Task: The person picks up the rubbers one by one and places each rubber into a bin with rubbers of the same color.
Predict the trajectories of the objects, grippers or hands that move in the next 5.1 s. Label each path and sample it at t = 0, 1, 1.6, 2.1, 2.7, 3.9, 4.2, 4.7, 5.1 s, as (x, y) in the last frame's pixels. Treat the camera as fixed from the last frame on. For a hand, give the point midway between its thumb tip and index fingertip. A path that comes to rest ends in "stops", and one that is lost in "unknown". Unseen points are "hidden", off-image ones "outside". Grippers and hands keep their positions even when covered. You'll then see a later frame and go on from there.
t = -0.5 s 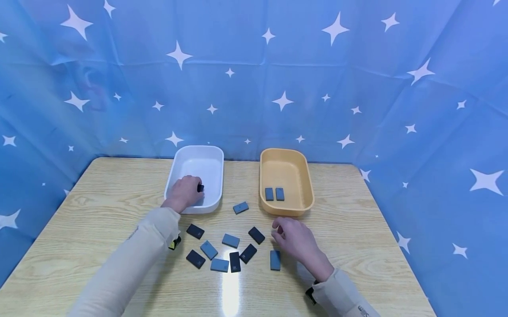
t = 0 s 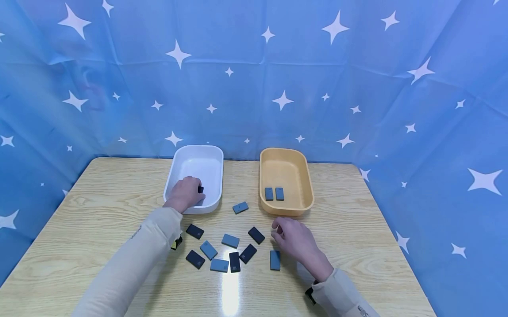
blue rubber: (275, 260) (275, 260) (275, 260) (275, 260) (275, 260) (274, 260) (274, 253) (276, 243) (278, 237)
left hand: (208, 192) (202, 181) (195, 184) (204, 198) (212, 217) (217, 224) stops
right hand: (279, 233) (279, 233) (278, 233) (277, 233) (276, 233) (275, 254) (277, 251) (279, 245) (281, 240)

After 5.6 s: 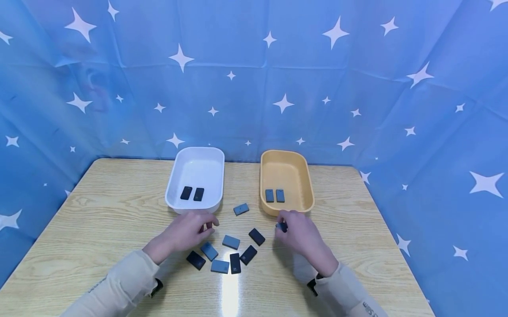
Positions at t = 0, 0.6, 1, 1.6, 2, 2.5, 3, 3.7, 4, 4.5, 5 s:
blue rubber: (283, 226) (288, 213) (292, 199) (294, 191) (291, 191) (288, 192) (287, 193) (290, 196) stops
left hand: (222, 228) (225, 230) (226, 233) (227, 233) (227, 233) (228, 234) (228, 234) (229, 234) (230, 235) (233, 234) (243, 235)
right hand: (286, 229) (290, 214) (293, 201) (296, 192) (295, 193) (295, 193) (293, 193) (295, 188) (295, 193) (294, 204) (292, 229)

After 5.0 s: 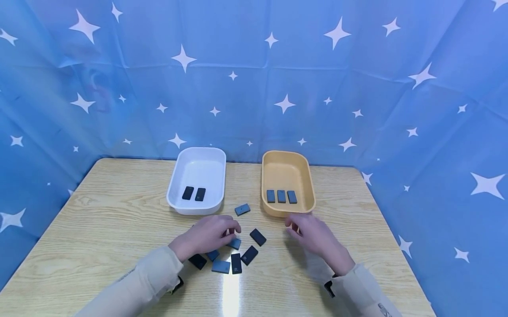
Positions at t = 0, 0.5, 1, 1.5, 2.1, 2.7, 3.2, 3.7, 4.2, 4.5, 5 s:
black rubber: (258, 237) (258, 237) (258, 237) (259, 238) (260, 238) (260, 237) (256, 234) (251, 234) (239, 224) (227, 212) (214, 195)
left hand: (244, 235) (259, 236) (267, 237) (269, 239) (269, 240) (269, 240) (263, 235) (258, 235) (246, 223) (235, 212) (224, 196)

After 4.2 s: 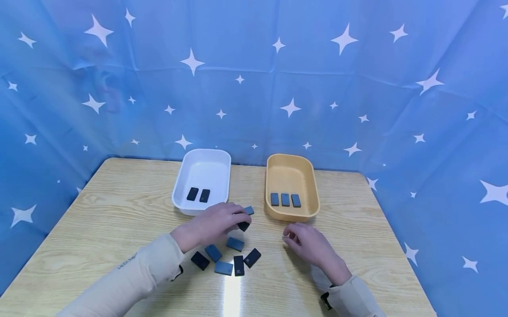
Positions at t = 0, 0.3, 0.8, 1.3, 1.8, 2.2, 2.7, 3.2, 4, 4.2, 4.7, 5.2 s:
black rubber: (243, 225) (231, 213) (218, 196) (212, 188) (215, 190) (218, 192) (218, 194) stops
left hand: (250, 225) (240, 214) (229, 197) (222, 189) (223, 192) (226, 194) (228, 195) (228, 195) (217, 188) (216, 192) (224, 210) (227, 226)
right hand: (291, 239) (291, 239) (290, 240) (289, 240) (290, 240) (290, 240) (289, 240) (289, 241) (287, 241) (285, 241) (274, 239) (261, 237)

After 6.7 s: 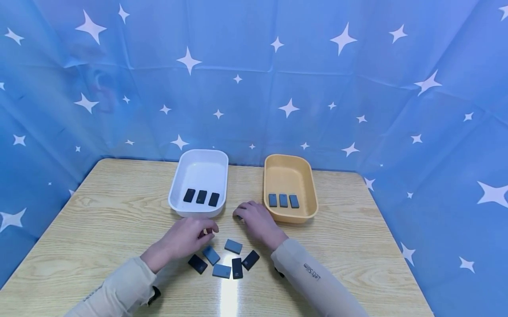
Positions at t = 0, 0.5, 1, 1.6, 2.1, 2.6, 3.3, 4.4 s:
blue rubber: (240, 216) (241, 216) (241, 218) (243, 221) (249, 224) (258, 218) (275, 201) (279, 180)
right hand: (245, 217) (245, 218) (245, 218) (245, 221) (250, 221) (260, 215) (277, 200) (281, 183)

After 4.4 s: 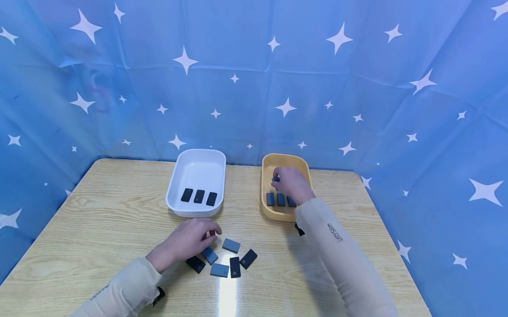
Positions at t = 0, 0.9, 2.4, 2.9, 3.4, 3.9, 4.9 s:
right hand: (279, 182) (276, 181) (276, 181) (279, 175) (276, 183) (266, 207) (238, 242)

